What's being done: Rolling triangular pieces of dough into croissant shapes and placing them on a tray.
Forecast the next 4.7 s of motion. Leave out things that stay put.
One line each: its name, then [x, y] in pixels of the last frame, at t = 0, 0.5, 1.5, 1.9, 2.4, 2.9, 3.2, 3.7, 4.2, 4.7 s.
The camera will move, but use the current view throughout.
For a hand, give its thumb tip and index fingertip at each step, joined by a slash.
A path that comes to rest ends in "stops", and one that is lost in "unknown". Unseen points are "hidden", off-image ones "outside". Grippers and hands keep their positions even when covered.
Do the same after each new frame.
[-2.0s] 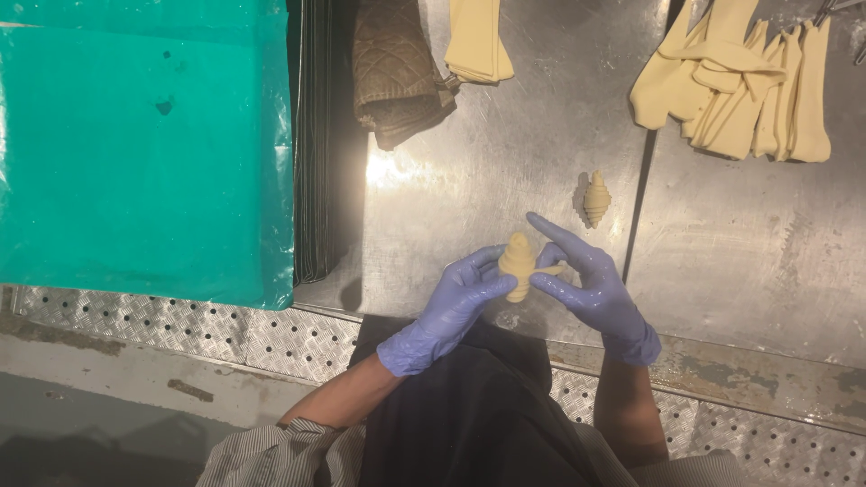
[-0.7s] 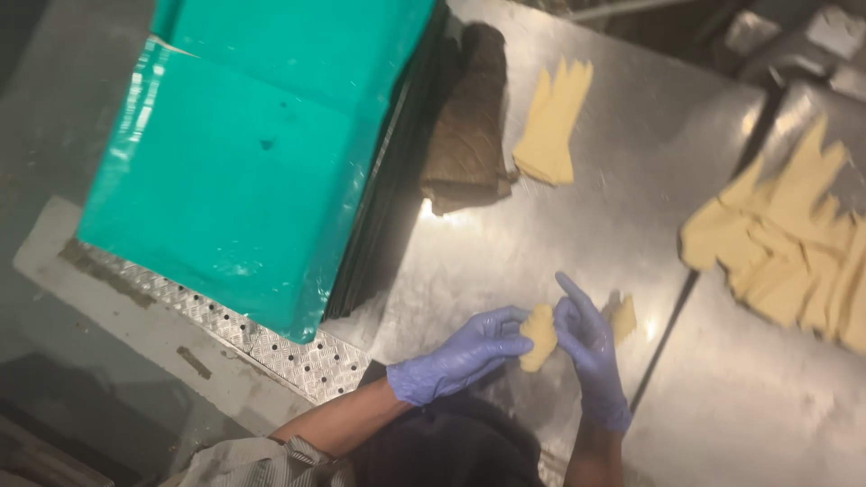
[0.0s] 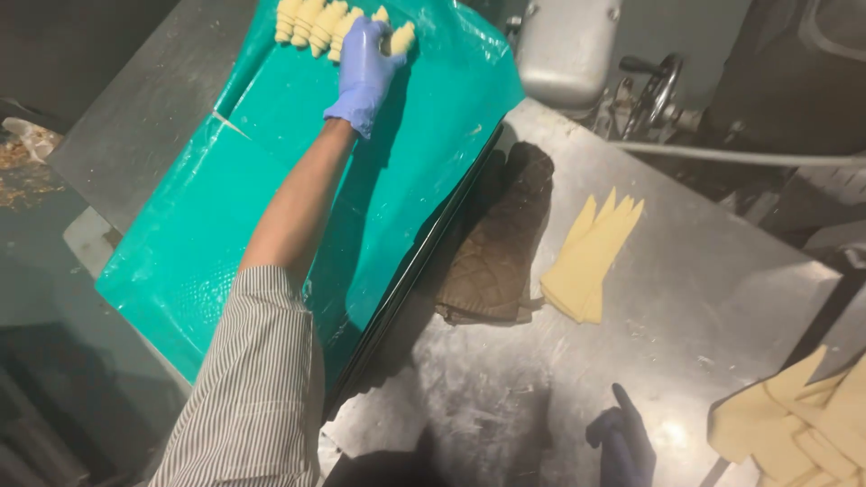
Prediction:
rolled dough croissant: [399, 39] [401, 49] [391, 87] hidden hidden hidden hidden hidden hidden hidden
pale croissant dough piece: [590, 264] [590, 264] [577, 284] [531, 375] [480, 442] [454, 473] [445, 468] [443, 466] [458, 453] [486, 433]
left hand: [401, 55]/[386, 34] [401, 64]/[388, 35] outside/[406, 471] [436, 427]/[463, 409] [444, 453]/[455, 444] [409, 478]/[429, 469] [397, 476]/[407, 463] outside stops
right hand: [614, 433]/[614, 394] [557, 352]/[583, 327] [590, 267]/[590, 265] [510, 411]/[513, 392] [502, 477]/[470, 465] [481, 448]/[477, 426] [473, 447]/[473, 429] [470, 438]/[475, 421] [526, 401]/[525, 389] [593, 353]/[583, 345]

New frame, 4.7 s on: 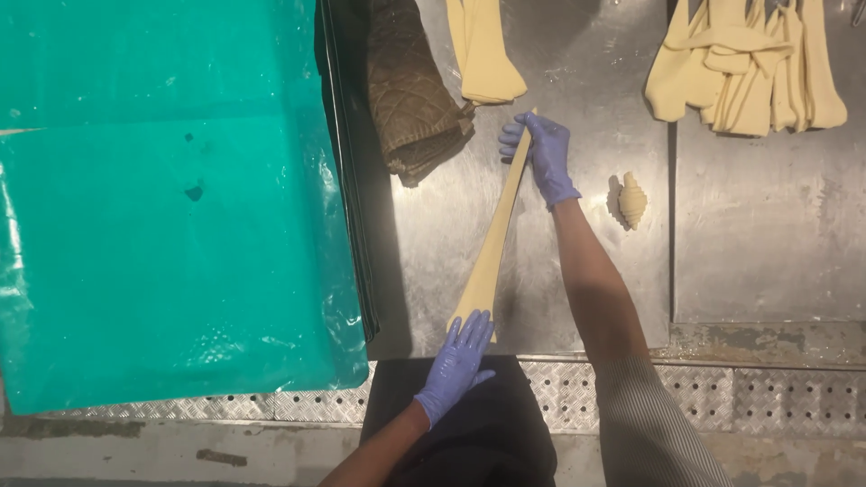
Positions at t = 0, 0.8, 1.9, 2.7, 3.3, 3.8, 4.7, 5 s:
pale croissant dough piece: [495, 241] [484, 270] stops
left hand: [493, 373]/[489, 320] [436, 343]/[453, 329] [465, 327]/[468, 313] [470, 349]/[464, 337] [470, 337]/[466, 320] [467, 342]/[463, 338] [475, 340]/[477, 327] [473, 336]/[473, 324]
right hand: [527, 115]/[516, 121] [502, 353]/[500, 338] [494, 336]/[494, 328] [481, 351]/[491, 335] [482, 342]/[494, 329] [488, 344]/[489, 333] [484, 341]/[485, 329] [483, 336]/[486, 323]

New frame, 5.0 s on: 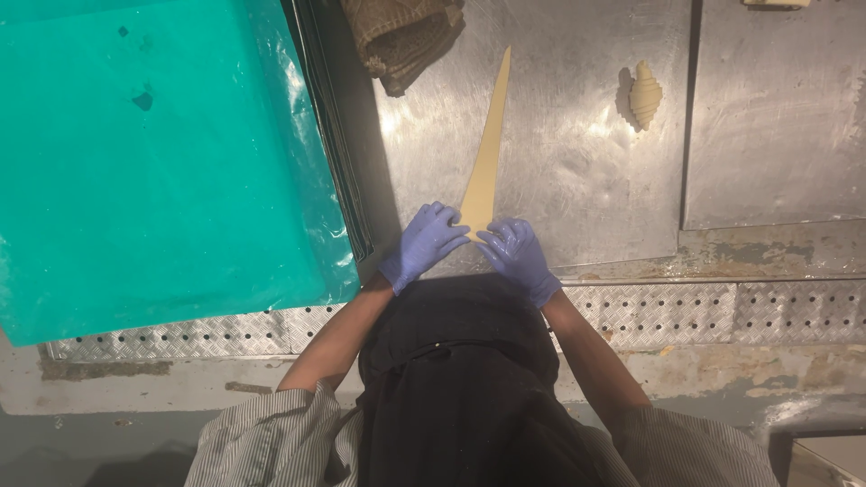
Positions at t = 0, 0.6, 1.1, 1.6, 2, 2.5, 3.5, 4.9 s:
pale croissant dough piece: [484, 170] [483, 171] [484, 170] [483, 173] [493, 168] [520, 199] [552, 191] [561, 189]
left hand: [466, 243]/[466, 231] [466, 235]/[466, 220] [470, 230]/[469, 216] [476, 225]/[487, 192] [489, 190]/[491, 174] [504, 199]/[518, 184] [535, 201]/[543, 176] [547, 202]/[555, 175]
right hand: [478, 246]/[481, 231] [480, 237]/[482, 221] [480, 231]/[483, 215] [480, 225]/[484, 207] [494, 204]/[524, 138] [524, 203]/[515, 133] [566, 214]/[556, 120] [574, 202]/[561, 123]

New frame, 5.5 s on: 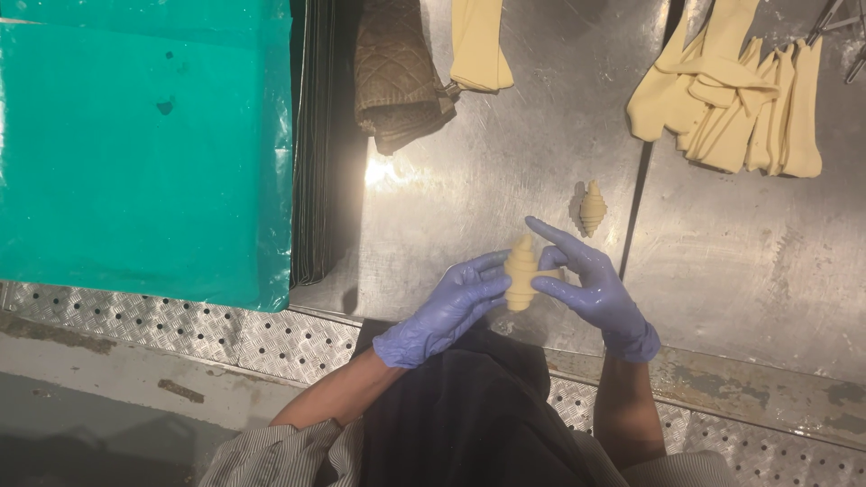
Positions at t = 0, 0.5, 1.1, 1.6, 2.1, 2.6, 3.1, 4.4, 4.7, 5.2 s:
pale croissant dough piece: [521, 272] [517, 268] [514, 267] [506, 271] [511, 267] [511, 271] [509, 256] outside outside outside
left hand: [505, 279]/[520, 254] [509, 278]/[523, 255] [506, 273]/[516, 247] [510, 279]/[518, 254] [509, 279]/[514, 250] [514, 284]/[519, 255] [513, 273]/[517, 234] outside outside outside
right hand: [529, 287]/[530, 220] [529, 282]/[530, 219] [529, 278]/[531, 217] [527, 278]/[529, 219] [530, 271]/[533, 215] [529, 271]/[533, 218] [524, 250]/[517, 192] [543, 225]/[544, 209] [519, 179]/[525, 163] [523, 139]/[521, 111]

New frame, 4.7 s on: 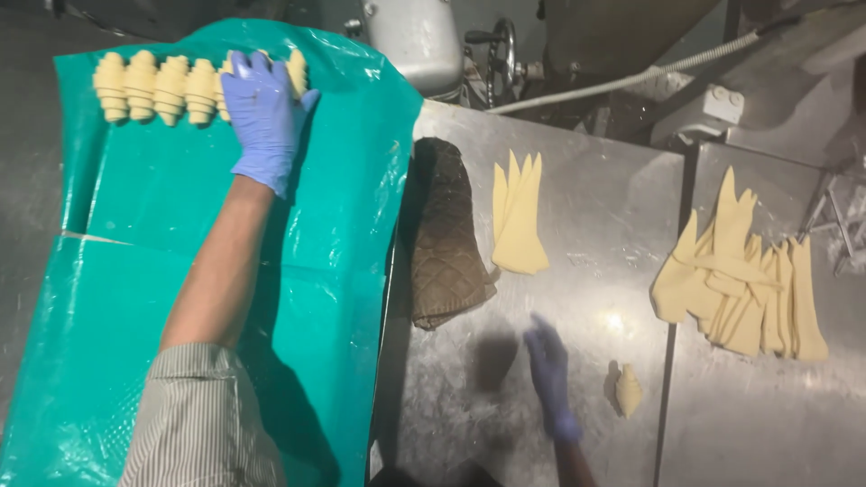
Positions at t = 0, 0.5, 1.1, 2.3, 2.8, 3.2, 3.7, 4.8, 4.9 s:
pale croissant dough piece: [295, 74] [305, 105] [307, 94] hidden hidden hidden hidden hidden hidden
pale dough triangle: [521, 223] [521, 223] [511, 221] [475, 455] outside outside outside [483, 466] [482, 461]
left hand: [315, 98]/[279, 78] [315, 133]/[276, 83] [288, 215]/[270, 177] [444, 453]/[452, 446] outside outside outside outside outside
right hand: [528, 336]/[532, 318] [529, 290]/[527, 265] [524, 275]/[520, 266] outside [500, 444]/[479, 428] [524, 458]/[507, 434] [487, 425]/[474, 414] [507, 320]/[492, 320] [507, 310]/[493, 311]

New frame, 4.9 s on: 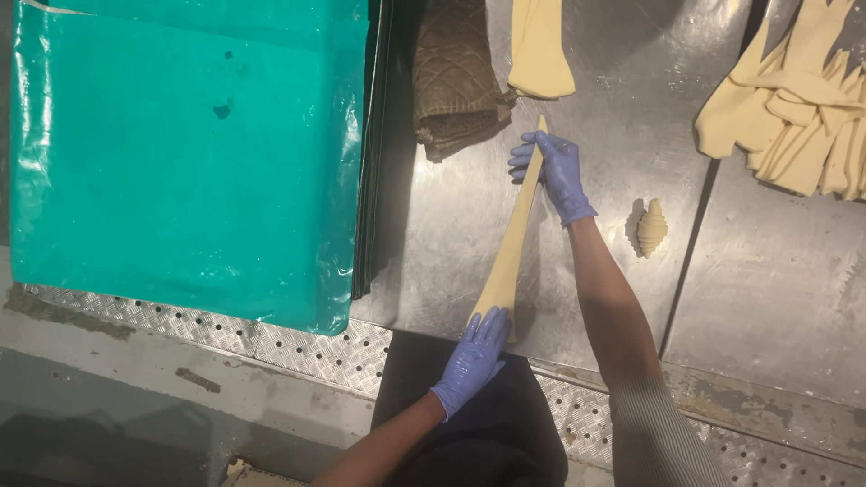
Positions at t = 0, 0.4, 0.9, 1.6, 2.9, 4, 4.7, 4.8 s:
pale dough triangle: [510, 249] [508, 254] [508, 267] stops
left hand: [503, 363]/[507, 319] [508, 368]/[506, 318] [470, 330]/[473, 319] [485, 331]/[485, 326] [482, 338]/[481, 327] [489, 333]/[482, 321] stops
right hand: [539, 131]/[523, 139] [545, 112]/[535, 114] [526, 348]/[523, 328] [512, 337]/[515, 329] [504, 343]/[513, 328] [505, 336]/[506, 329] [504, 332]/[505, 321] [504, 332]/[506, 320]

